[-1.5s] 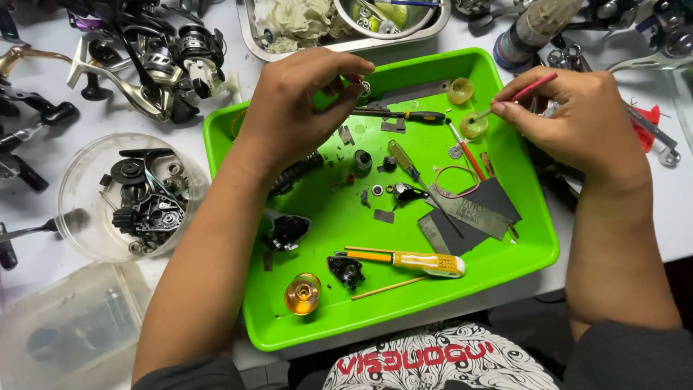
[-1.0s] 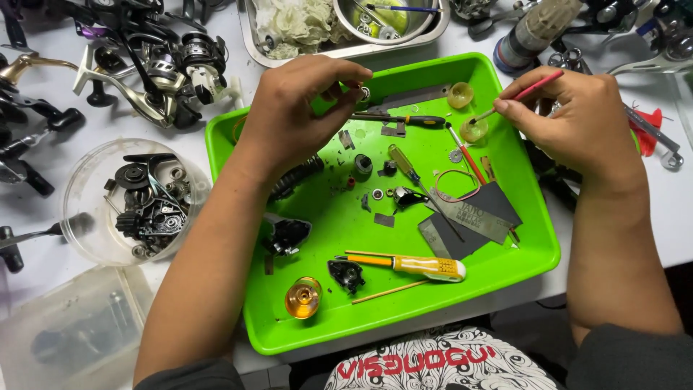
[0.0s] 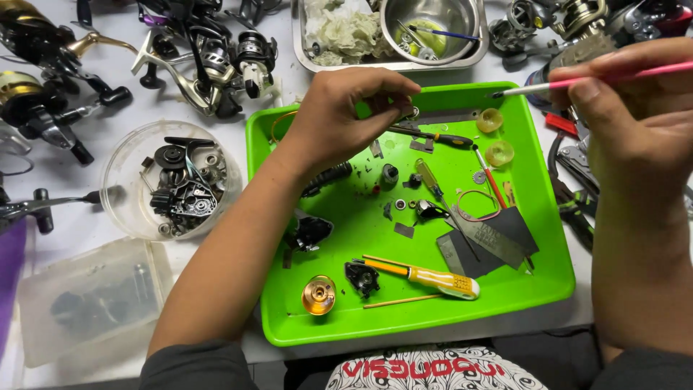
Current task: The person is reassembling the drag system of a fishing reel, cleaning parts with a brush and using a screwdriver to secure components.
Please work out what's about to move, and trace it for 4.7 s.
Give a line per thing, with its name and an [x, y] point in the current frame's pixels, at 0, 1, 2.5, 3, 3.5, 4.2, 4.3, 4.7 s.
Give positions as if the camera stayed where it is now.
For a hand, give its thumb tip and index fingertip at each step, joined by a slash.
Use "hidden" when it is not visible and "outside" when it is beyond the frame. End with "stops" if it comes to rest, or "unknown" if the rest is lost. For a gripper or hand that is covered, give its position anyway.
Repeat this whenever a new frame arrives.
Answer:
pink-handled paintbrush: [601, 78] [506, 136] [504, 135] [511, 132] [519, 106] [516, 107] [522, 104] [524, 105]
left hand: [408, 111]/[418, 92] [415, 111]/[414, 97] [422, 116]/[420, 103] stops
right hand: [579, 75]/[604, 64] [478, 131]/[490, 139] [478, 130]/[487, 139] [486, 129]/[495, 137] [503, 105]/[518, 102] [498, 101]/[513, 104] [505, 99]/[520, 100] [507, 98]/[522, 99]

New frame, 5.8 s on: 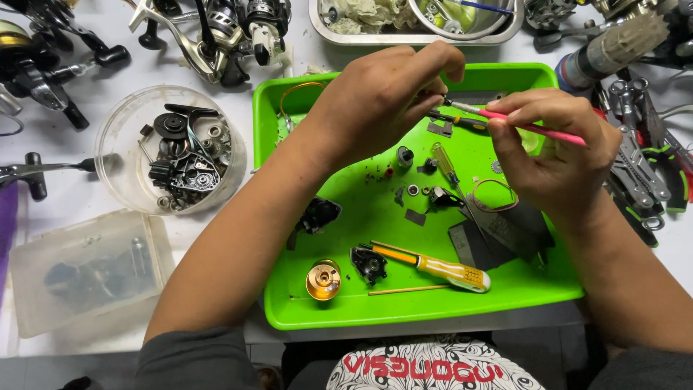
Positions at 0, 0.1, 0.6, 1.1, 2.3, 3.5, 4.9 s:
pink-handled paintbrush: [516, 121] [521, 127] [521, 126] [527, 123] [620, 92] [623, 82] [560, 85]
left hand: [437, 98]/[449, 75] [437, 99]/[449, 76] [439, 98]/[449, 76] [443, 97]/[448, 79] [441, 96]/[445, 88] [447, 105]/[438, 95] [446, 100]/[449, 95]
right hand: [492, 116]/[514, 117] [495, 121]/[520, 121] [495, 118]/[516, 120] [503, 113]/[527, 116] [588, 90]/[609, 82] [603, 71]/[620, 68] [535, 76]/[559, 73]

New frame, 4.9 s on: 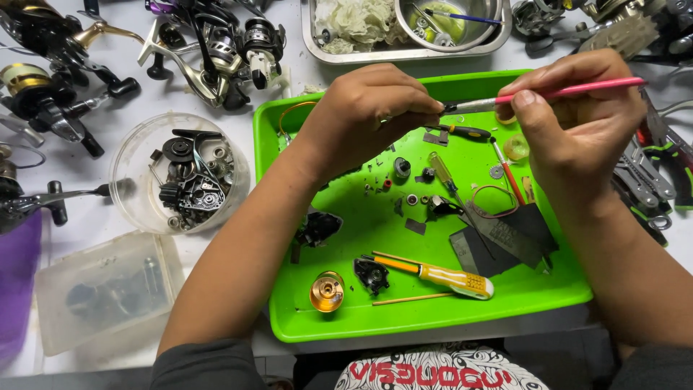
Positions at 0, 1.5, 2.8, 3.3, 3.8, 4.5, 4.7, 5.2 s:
pink-handled paintbrush: [546, 94] [536, 103] [544, 98] [529, 101] [520, 112] [515, 120] stops
left hand: [435, 115]/[438, 110] [432, 109]/[432, 92] [435, 111]/[433, 108] [431, 102]/[434, 96] [431, 112]/[438, 85] [430, 106]/[442, 94] [433, 107]/[433, 104] [432, 112]/[429, 112]
right hand: [521, 87]/[544, 83] [514, 103]/[533, 105] [521, 94]/[541, 94] [506, 103]/[530, 95] [491, 112]/[514, 104] [484, 115]/[509, 111] [485, 115]/[510, 111] [490, 117]/[513, 117]

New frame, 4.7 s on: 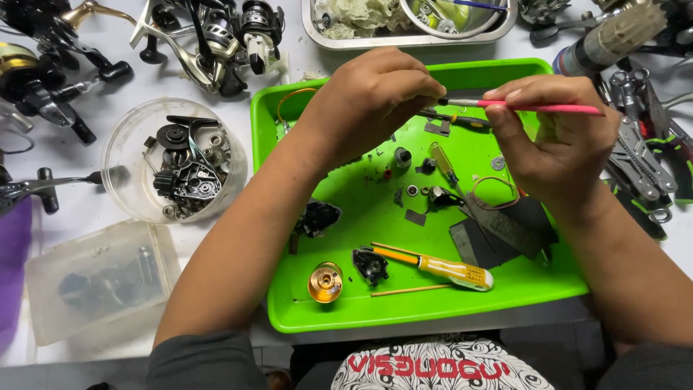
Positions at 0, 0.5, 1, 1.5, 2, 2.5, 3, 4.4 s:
pink-handled paintbrush: [522, 106] [524, 109] [523, 114] [521, 116] [518, 120] [526, 111] [530, 112] [533, 110]
left hand: [437, 93]/[437, 90] [435, 99]/[432, 98] [437, 100]/[427, 97] [440, 102]/[424, 97] [443, 106]/[419, 99] [441, 107]/[434, 101] [440, 105]/[440, 101] [428, 103]/[448, 78]
right hand: [490, 102]/[515, 97] [495, 104]/[518, 104] [489, 111]/[514, 108] [488, 111]/[513, 108] [484, 115]/[512, 108] [493, 107]/[519, 103] stops

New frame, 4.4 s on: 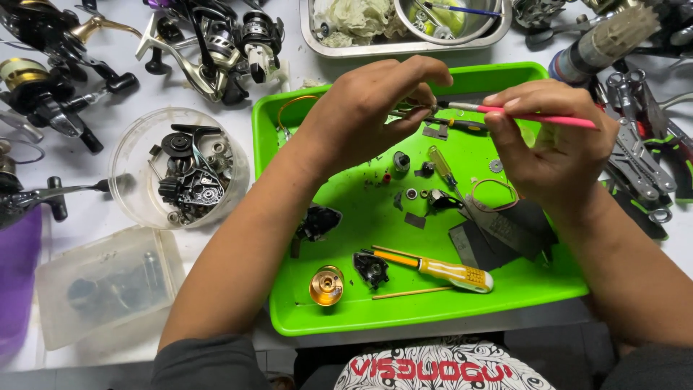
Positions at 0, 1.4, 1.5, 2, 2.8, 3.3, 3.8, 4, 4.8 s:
pink-handled paintbrush: [520, 115] [539, 176] [530, 174] [528, 180] [528, 186] stops
small brass pinion gear with bearing: [431, 107] [423, 96] [424, 96] [423, 93] [419, 66] [430, 57] [440, 67] [439, 74] [438, 84]
left hand: [424, 109]/[441, 84] [417, 102]/[427, 70] [415, 102]/[427, 73] [416, 99]/[427, 70] [415, 75]/[418, 35] [420, 61]/[417, 12] [431, 78]/[436, 26] [430, 79]/[447, 26] [428, 95]/[441, 34]
right hand: [488, 110]/[513, 107] [526, 188]/[518, 175] [528, 194]/[512, 176] [533, 200]/[511, 184] outside [427, 91]/[434, 40] [439, 79]/[447, 60] [440, 85]/[449, 69] [441, 94]/[451, 78]

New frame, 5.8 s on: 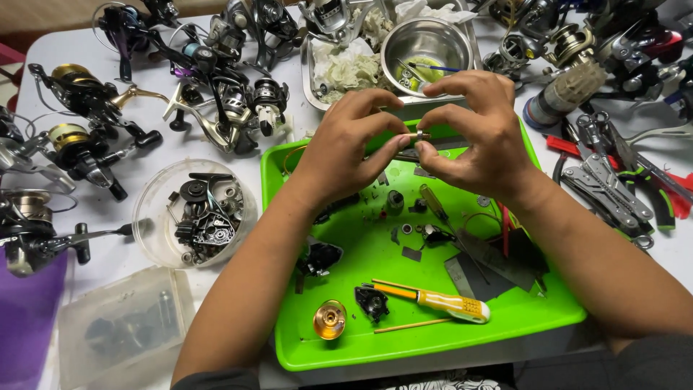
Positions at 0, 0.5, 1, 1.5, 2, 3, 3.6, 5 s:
small brass pinion gear with bearing: [418, 135] [414, 140] [418, 136] [418, 134] [419, 127] [421, 127] [410, 124] [410, 124]
left hand: [406, 141]/[402, 134] [407, 149]/[404, 139] [406, 141]/[406, 137] [406, 140]/[402, 132] [407, 135]/[400, 127] [412, 130]/[403, 125] [399, 128]/[395, 122] [399, 127]/[395, 122]
right hand: [420, 142]/[427, 131] [416, 144]/[424, 134] [421, 142]/[428, 131] [422, 141]/[427, 131] [422, 134]/[421, 123] [429, 133]/[424, 127] [425, 133]/[425, 124] [428, 133]/[414, 117]

